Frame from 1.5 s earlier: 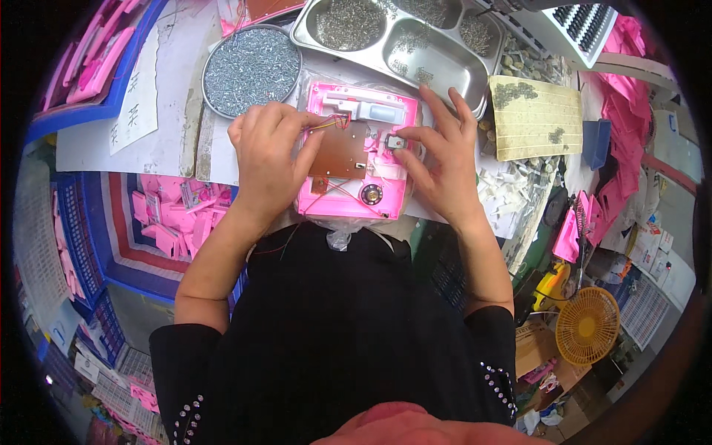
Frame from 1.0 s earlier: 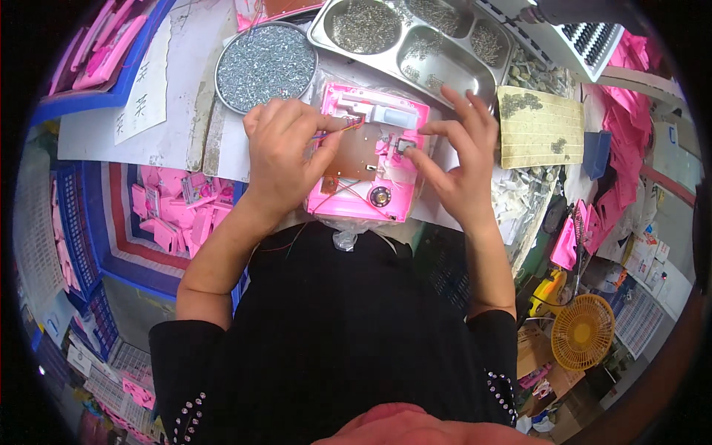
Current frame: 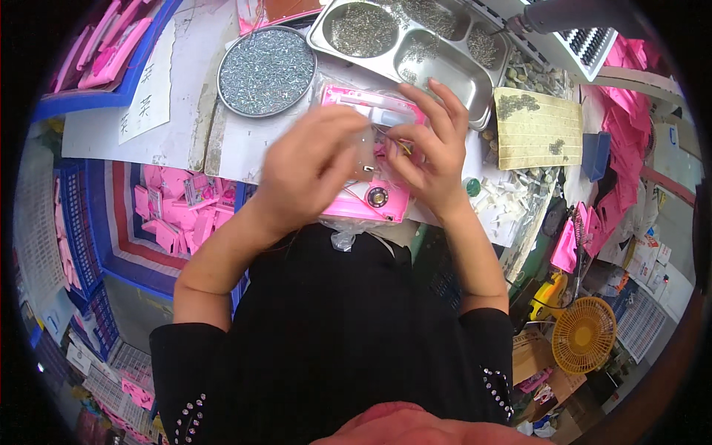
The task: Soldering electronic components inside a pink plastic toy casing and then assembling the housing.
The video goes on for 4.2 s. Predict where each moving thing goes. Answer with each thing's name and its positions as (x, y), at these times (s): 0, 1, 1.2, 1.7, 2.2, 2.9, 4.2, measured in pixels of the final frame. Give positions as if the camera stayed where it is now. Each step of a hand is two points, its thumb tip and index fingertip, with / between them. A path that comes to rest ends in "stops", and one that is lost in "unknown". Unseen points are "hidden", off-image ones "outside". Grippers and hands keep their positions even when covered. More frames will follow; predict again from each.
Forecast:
black-handled soldering iron: (581, 251) (581, 251) (583, 260) (495, 222) (467, 207) (462, 207) (456, 201)
left hand: (350, 145)/(354, 117) (398, 138)/(400, 130) (402, 148)/(401, 141) (389, 155)/(389, 147) (389, 154)/(389, 150) (388, 154)/(388, 150) (397, 148)/(398, 143)
right hand: (391, 143)/(394, 135) (571, 261)/(570, 257) (582, 263)/(576, 265) (474, 237)/(486, 232) (446, 214)/(461, 207) (435, 219)/(453, 211) (430, 208)/(447, 199)

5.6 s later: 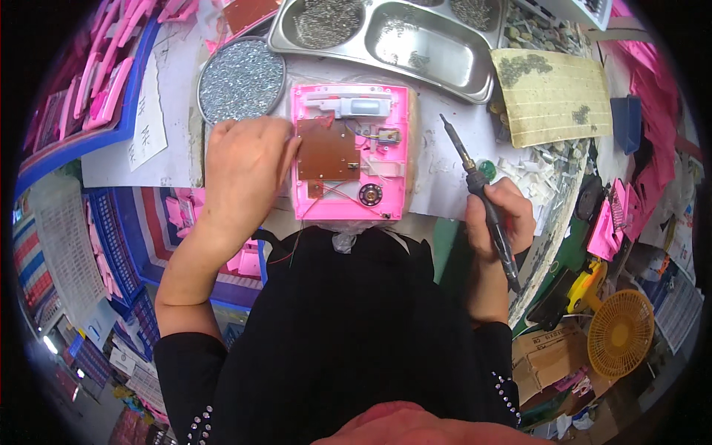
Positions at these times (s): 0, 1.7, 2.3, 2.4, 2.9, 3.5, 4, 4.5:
black-handled soldering iron: (482, 196) (449, 126) (434, 180) (430, 178) (428, 176) (431, 175) (429, 171) (426, 169)
left hand: (297, 149)/(289, 122) (347, 130)/(343, 126) (341, 125)/(335, 120) (342, 128)/(336, 123) (342, 131)/(334, 128) (341, 129)/(333, 128) (346, 127)/(334, 128) (345, 125)/(336, 122)
right hand: (470, 196)/(492, 188) (427, 146)/(457, 116) (425, 184)/(439, 168) (420, 183)/(434, 166) (418, 180)/(430, 161) (422, 182)/(434, 163) (418, 174)/(430, 157) (415, 172)/(426, 153)

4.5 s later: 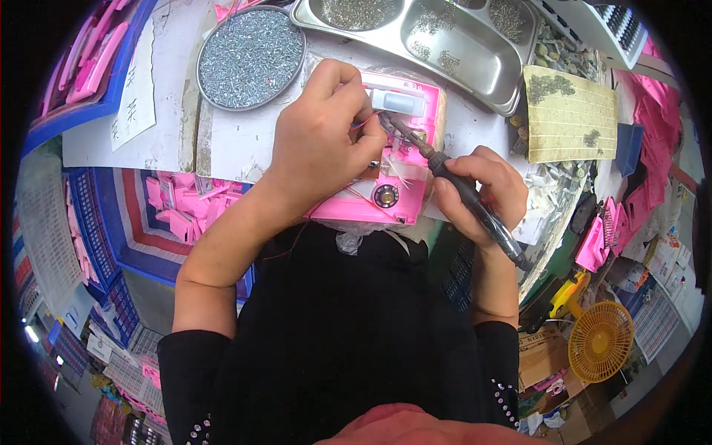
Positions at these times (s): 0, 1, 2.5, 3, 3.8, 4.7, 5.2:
black-handled soldering iron: (451, 177) (496, 211) (491, 250) (477, 252) (477, 251) (491, 254) (491, 256)
left hand: (367, 118)/(359, 114) (369, 118)/(360, 110) (379, 181)/(384, 172) (381, 182)/(385, 175) (380, 185)/(385, 175) (372, 181)/(378, 172) (374, 182)/(380, 175)
right hand: (437, 179)/(455, 162) (481, 206)/(504, 191) (480, 248)/(490, 228) (449, 245)/(458, 231) (448, 242)/(456, 226) (461, 247)/(472, 231) (460, 245)/(471, 230)

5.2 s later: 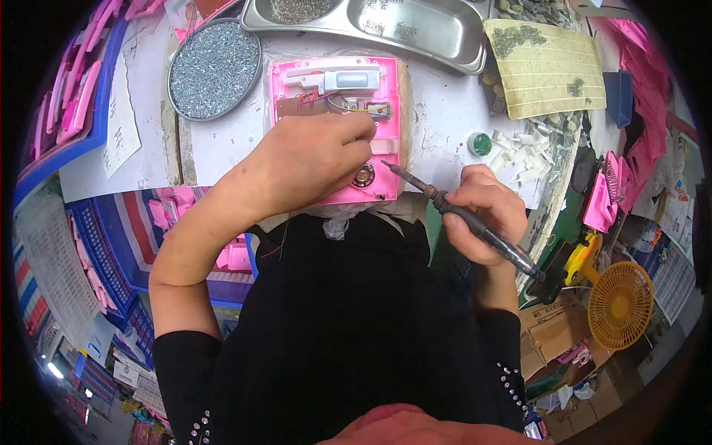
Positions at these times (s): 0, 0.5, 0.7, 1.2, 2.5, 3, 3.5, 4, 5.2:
black-handled soldering iron: (456, 211) (449, 209) (448, 209) (445, 207) (612, 248) (618, 219) stops
left hand: (350, 165)/(353, 156) (348, 168)/(351, 156) (348, 168)/(354, 156) (348, 169)/(357, 156) (326, 166)/(338, 154) (330, 167)/(341, 156) (331, 165)/(348, 154) (332, 171)/(345, 161) (353, 140)/(367, 119)
right hand: (448, 215)/(455, 197) (436, 216)/(442, 196) (434, 214)/(438, 194) (429, 208)/(434, 188) (614, 247)/(614, 247) (624, 212)/(619, 216) (367, 209)/(384, 188) (364, 188)/(370, 171) (382, 114)/(404, 116)

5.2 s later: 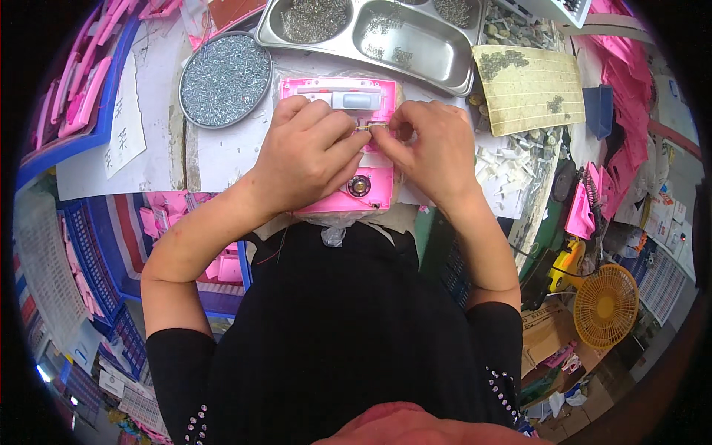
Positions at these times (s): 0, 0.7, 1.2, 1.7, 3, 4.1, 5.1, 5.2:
pink plastic back cover: hidden hidden hidden hidden hidden (648, 112) (417, 76) (344, 88)
left hand: (352, 154)/(367, 135) (363, 153)/(385, 129) (359, 153)/(381, 131) (362, 153)/(385, 128) (355, 137)/(361, 124) (335, 154)/(349, 137) (281, 78)/(373, 94) (189, 59)/(316, 36)
right hand: (379, 130)/(398, 133) (398, 132)/(400, 132) (388, 135)/(402, 132) (398, 152)/(396, 126) (499, 108)/(510, 99) (665, 134)/(669, 137) (502, 139)/(524, 139) (436, 122)/(438, 113)

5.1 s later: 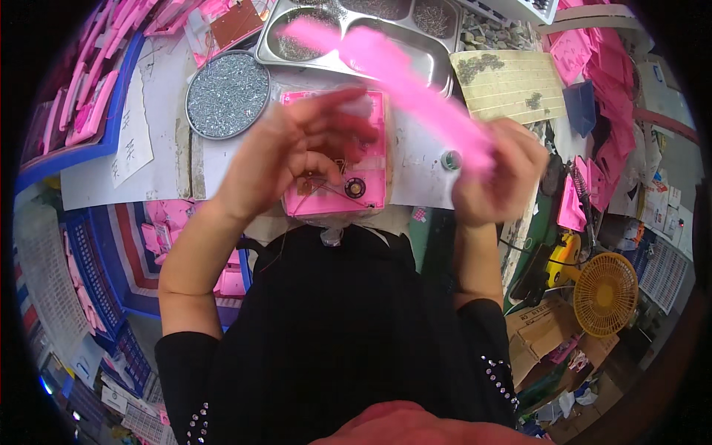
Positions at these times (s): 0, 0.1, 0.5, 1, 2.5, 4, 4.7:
pink plastic back cover: (395, 83) (334, 97) (262, 84) (264, 89) (449, 141) (334, 149) (334, 149)
left hand: (282, 91)/(361, 103) (203, 73)/(309, 55) (236, 103)/(252, 72) (242, 108)/(252, 78) (355, 168)/(365, 132) (229, 110)/(228, 103) (214, 98)/(212, 96)
right hand: (480, 134)/(498, 131) (418, 125)/(417, 115) (381, 133)/(386, 133) (379, 132)/(389, 140) (486, 178)/(489, 149) (385, 121)/(381, 93) (296, 25)/outside

